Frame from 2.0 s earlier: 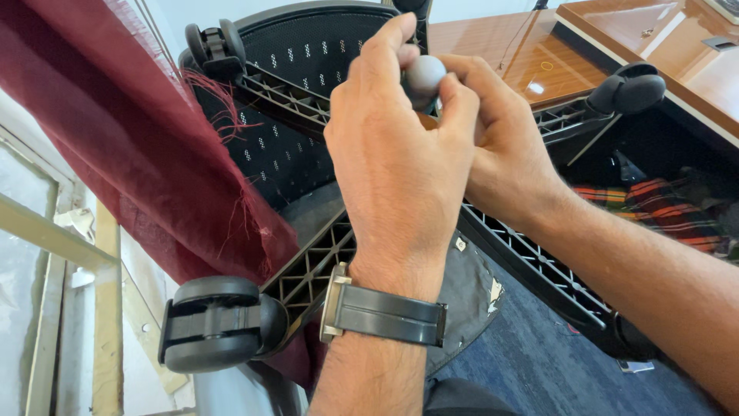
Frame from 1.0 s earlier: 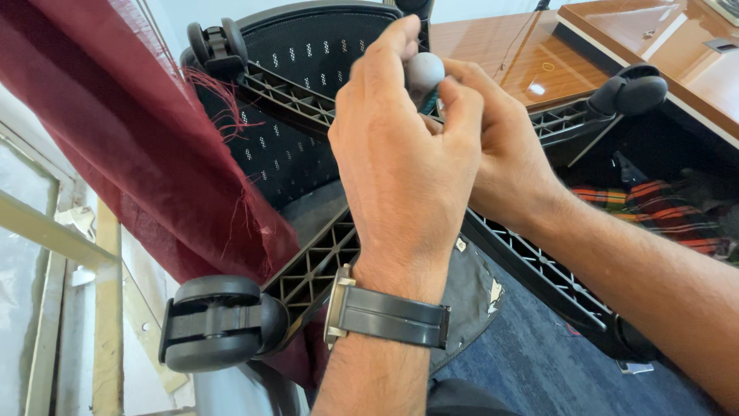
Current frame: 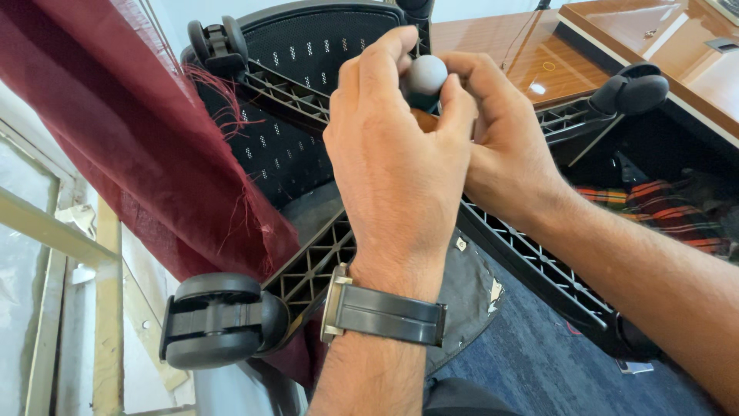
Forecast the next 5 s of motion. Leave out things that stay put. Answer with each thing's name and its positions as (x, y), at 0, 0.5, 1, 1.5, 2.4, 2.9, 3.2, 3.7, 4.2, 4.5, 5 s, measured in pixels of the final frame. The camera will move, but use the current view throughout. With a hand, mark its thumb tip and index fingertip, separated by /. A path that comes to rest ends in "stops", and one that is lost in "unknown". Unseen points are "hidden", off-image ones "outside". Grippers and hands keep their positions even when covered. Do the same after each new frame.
left hand: (449, 87)/(406, 41) (457, 76)/(414, 31) (468, 81)/(422, 34) (455, 81)/(414, 34) (452, 74)/(409, 23) (456, 72)/(412, 15) (462, 77)/(418, 20) (461, 77)/(411, 19) (456, 87)/(410, 42) (466, 76)/(415, 27) (456, 80)/(410, 31)

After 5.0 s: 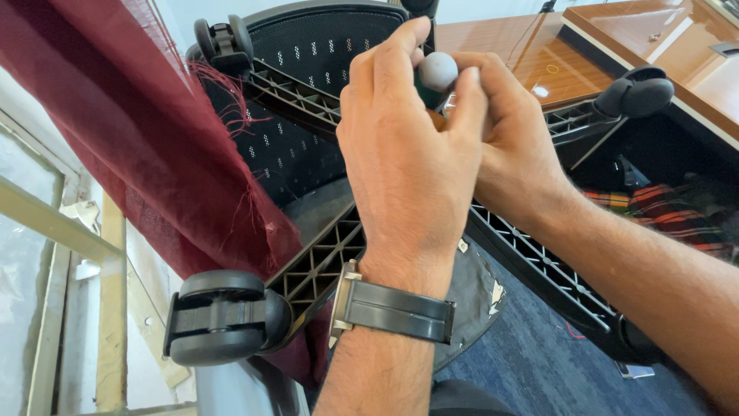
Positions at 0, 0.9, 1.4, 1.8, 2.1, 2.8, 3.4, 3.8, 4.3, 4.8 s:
left hand: (465, 79)/(419, 30) (469, 75)/(424, 24) (473, 75)/(425, 27) (468, 81)/(416, 31) (469, 76)/(418, 34) (472, 79)/(422, 30) (455, 85)/(417, 38) (463, 76)/(420, 38) (465, 75)/(426, 46) (470, 76)/(431, 48)

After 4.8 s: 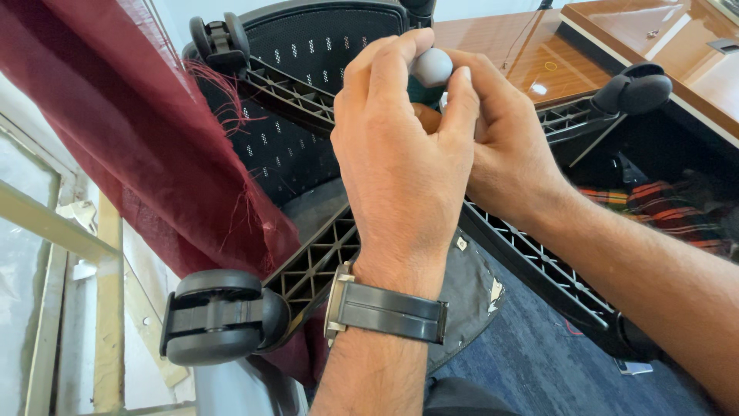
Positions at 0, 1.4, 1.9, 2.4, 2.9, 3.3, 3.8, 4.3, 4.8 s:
left hand: (463, 73)/(423, 45) (457, 72)/(409, 22) (467, 73)/(413, 22) (459, 71)/(413, 26) (460, 75)/(409, 21) (457, 78)/(407, 27) (462, 72)/(417, 35) (455, 74)/(424, 24) (460, 82)/(423, 29)

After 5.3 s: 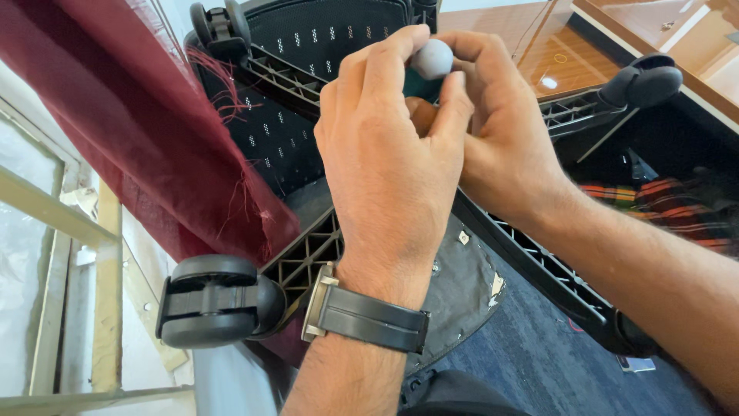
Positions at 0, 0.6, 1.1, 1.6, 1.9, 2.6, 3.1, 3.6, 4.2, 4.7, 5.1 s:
screwdriver with gray and teal handle: (425, 76) (418, 80) (432, 59) (416, 76) (412, 75) (409, 77) (427, 81) (419, 77) stops
left hand: (453, 86)/(418, 37) (445, 74)/(413, 43) (453, 72)/(437, 64) (440, 73)/(418, 55) (433, 69)/(405, 43) (435, 57)/(404, 54) (458, 65)/(413, 45) (433, 74)/(408, 36) (434, 68)/(403, 24) (436, 80)/(412, 23) (445, 81)/(412, 25)
right hand: (408, 105)/(427, 46) (421, 110)/(432, 47) (426, 106)/(425, 49) (413, 125)/(415, 69) (422, 126)/(423, 65) (399, 129)/(414, 54) (419, 120)/(421, 61) (401, 111)/(409, 49) (407, 128)/(416, 59) (407, 132)/(412, 61) (424, 120)/(436, 52)

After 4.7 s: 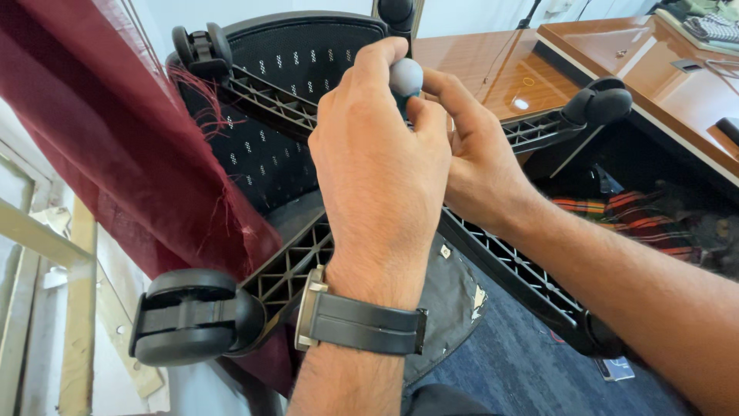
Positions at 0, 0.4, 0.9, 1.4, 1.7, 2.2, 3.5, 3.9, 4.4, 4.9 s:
screwdriver with gray and teal handle: (403, 91) (405, 90) (404, 90) (407, 88) (407, 91) (416, 91) (410, 96) (423, 87) (425, 92) (420, 95)
left hand: (420, 92)/(397, 40) (429, 93)/(398, 42) (426, 88)/(404, 45) (422, 96)/(407, 40) (423, 96)/(403, 49) (443, 97)/(408, 56) (431, 73)/(416, 57) (459, 79)/(419, 60) (458, 75)/(426, 69) (447, 86)/(426, 64)
right hand: (394, 141)/(398, 75) (410, 129)/(420, 67) (410, 123)/(424, 80) (401, 125)/(418, 75) (404, 133)/(411, 73) (404, 125)/(411, 70) (428, 116)/(429, 63) (425, 108)/(444, 55) (432, 109)/(452, 76) (416, 129)/(427, 78)

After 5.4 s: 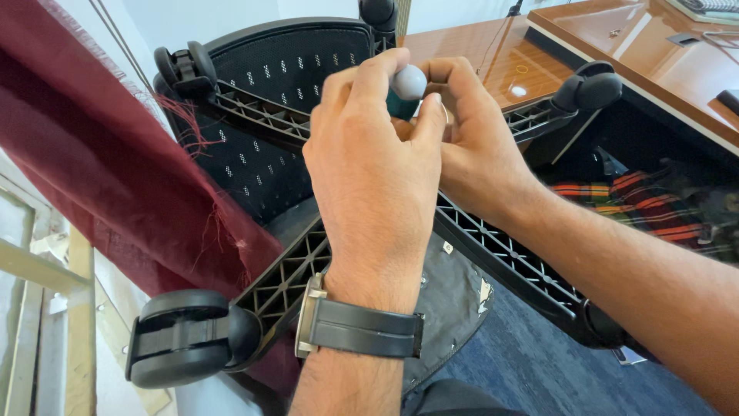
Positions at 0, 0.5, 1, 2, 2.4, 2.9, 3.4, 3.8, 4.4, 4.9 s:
screwdriver with gray and teal handle: (405, 96) (404, 97) (396, 98) (395, 92) (398, 98) (389, 104) (386, 105) (380, 96) (391, 96) (388, 98)
left hand: (431, 102)/(399, 61) (426, 96)/(394, 59) (422, 98)/(390, 77) (421, 88)/(388, 60) (419, 83)/(390, 66) (405, 88)/(382, 51) (406, 79)/(377, 44) (397, 86)/(368, 50) (415, 86)/(376, 58) (412, 91)/(368, 58)
right hand: (391, 132)/(408, 79) (387, 135)/(395, 88) (393, 136)/(398, 80) (385, 135)/(393, 84) (377, 149)/(388, 93) (375, 152)/(386, 83) (380, 148)/(385, 97) (374, 143)/(372, 75) (384, 141)/(390, 78) (380, 133)/(390, 77)

